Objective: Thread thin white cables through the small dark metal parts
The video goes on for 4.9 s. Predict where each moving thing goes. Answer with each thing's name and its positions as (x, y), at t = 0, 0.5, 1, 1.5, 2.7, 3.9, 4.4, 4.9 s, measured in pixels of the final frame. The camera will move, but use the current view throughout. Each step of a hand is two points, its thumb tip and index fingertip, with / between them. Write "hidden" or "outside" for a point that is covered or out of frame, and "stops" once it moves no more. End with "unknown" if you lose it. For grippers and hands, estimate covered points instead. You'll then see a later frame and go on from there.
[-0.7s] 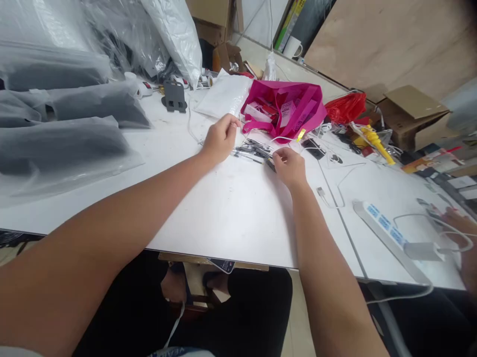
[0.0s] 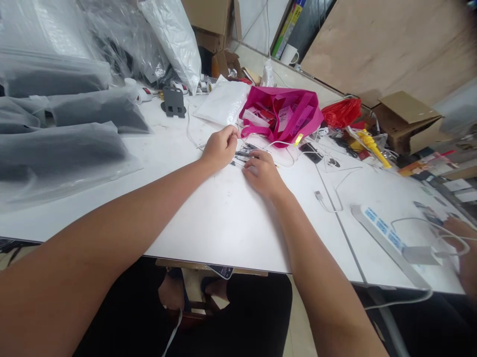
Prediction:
slim pen-like part with dark tip: (247, 156) (260, 151) (262, 156) (259, 157) stops
left hand: (232, 137)/(239, 140) (256, 151)/(249, 154) (244, 144)/(231, 154) (242, 147)/(234, 156) (245, 148)/(236, 157) (248, 152)/(238, 159) (247, 151)/(237, 158) (307, 242)/(285, 250)
right hand: (245, 169)/(243, 170) (265, 151)/(264, 150) (269, 162)/(265, 156) (265, 163)/(260, 158) (264, 163)/(259, 160) (262, 164)/(256, 160) (260, 162)/(256, 161) (262, 163)/(255, 164)

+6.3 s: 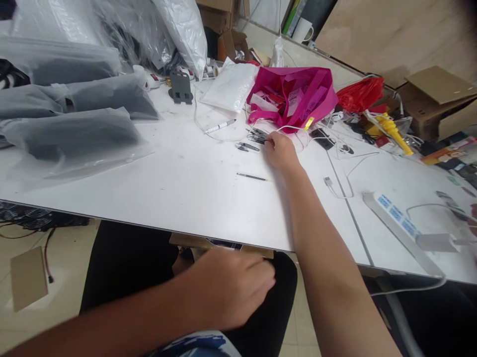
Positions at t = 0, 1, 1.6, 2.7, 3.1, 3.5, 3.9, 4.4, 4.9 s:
left hand: (265, 274)/(260, 282) (257, 158)/(257, 160) (252, 153)/(252, 156) (255, 138)/(258, 140) (260, 140)/(261, 143) (260, 140)/(261, 145) (261, 138)/(261, 143) (262, 137)/(262, 142) (259, 140)/(260, 145)
right hand: (269, 144)/(264, 144) (269, 137)/(268, 137) (265, 138)/(265, 139) (253, 144)/(257, 149) (256, 146)/(257, 151) (258, 146)/(256, 153) (259, 145)/(256, 151) (257, 147)/(257, 152) (254, 147)/(255, 151)

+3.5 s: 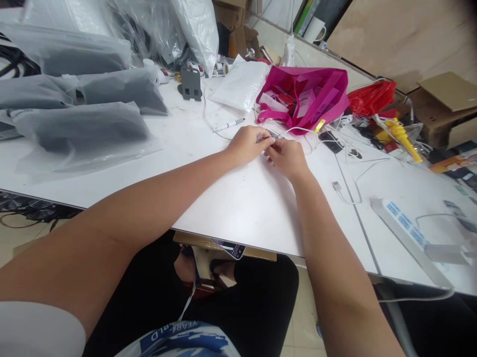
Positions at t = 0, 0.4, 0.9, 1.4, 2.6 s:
right hand: (268, 147)/(265, 154) (269, 146)/(265, 152) (267, 148)/(266, 152) (264, 147)/(264, 151) (267, 139)/(268, 143)

